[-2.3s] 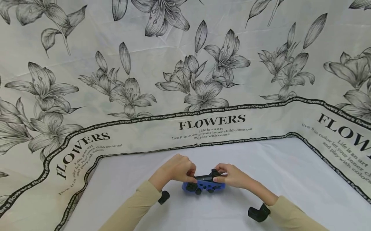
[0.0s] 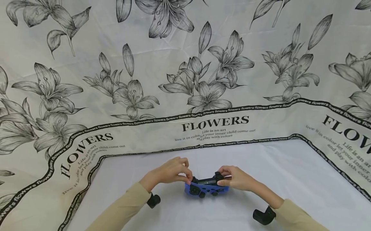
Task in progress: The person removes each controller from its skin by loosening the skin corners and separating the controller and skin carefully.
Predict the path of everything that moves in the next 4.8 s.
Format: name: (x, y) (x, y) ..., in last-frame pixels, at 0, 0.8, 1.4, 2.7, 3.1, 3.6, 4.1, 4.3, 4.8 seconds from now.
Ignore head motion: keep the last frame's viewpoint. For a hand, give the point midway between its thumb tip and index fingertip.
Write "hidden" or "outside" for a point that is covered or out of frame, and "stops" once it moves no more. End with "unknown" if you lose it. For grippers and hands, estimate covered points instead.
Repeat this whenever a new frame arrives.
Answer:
left hand: (195, 182) (193, 183) (194, 185) (191, 192) (191, 194) (191, 190) (192, 187) (192, 186) (191, 183)

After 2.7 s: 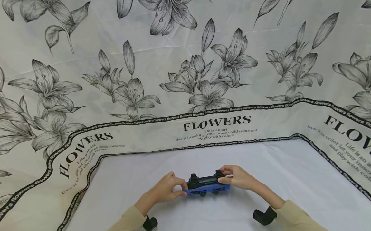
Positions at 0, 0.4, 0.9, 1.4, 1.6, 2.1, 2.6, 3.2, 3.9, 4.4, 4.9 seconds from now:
left hand: (193, 193) (192, 195) (192, 190) (193, 187) (193, 186) (193, 184) (198, 177) (200, 174) stops

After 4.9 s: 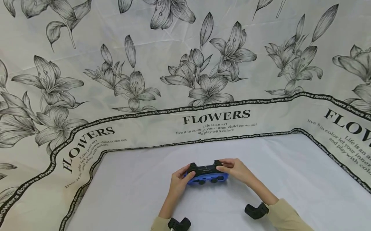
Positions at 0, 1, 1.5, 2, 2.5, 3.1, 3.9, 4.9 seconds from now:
right hand: (223, 164) (223, 161) (223, 161) (219, 167) (219, 170) stops

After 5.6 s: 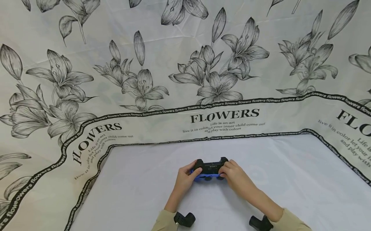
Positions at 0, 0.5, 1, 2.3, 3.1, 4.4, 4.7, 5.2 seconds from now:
right hand: (226, 174) (226, 176) (227, 179) (231, 181) (232, 182) (218, 176) (215, 176) (216, 175)

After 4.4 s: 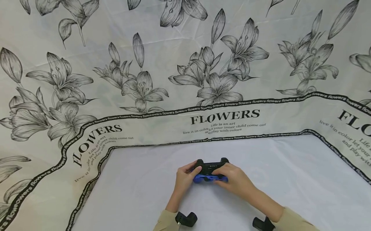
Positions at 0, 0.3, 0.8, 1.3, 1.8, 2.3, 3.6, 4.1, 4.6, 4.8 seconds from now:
blue silicone controller skin: (212, 178) (211, 178) (207, 178) (207, 177) (208, 176) (207, 178) (205, 181) (210, 181) (213, 181) (213, 180)
left hand: (205, 163) (205, 163) (205, 164) (204, 164) (205, 163) (205, 162) (204, 165) (204, 168) (202, 171) (201, 171)
right hand: (219, 178) (215, 178) (216, 176) (214, 175) (212, 174) (211, 177) (215, 184) (220, 183) (232, 166) (235, 164)

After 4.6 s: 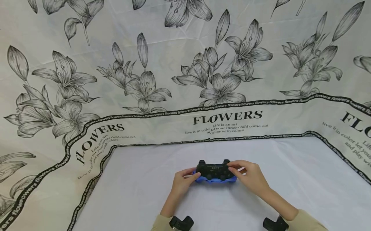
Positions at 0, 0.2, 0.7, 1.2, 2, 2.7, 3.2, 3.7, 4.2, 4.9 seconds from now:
right hand: (234, 167) (237, 164) (239, 170) (242, 174) (240, 174) (240, 175) (240, 174) (239, 175) stops

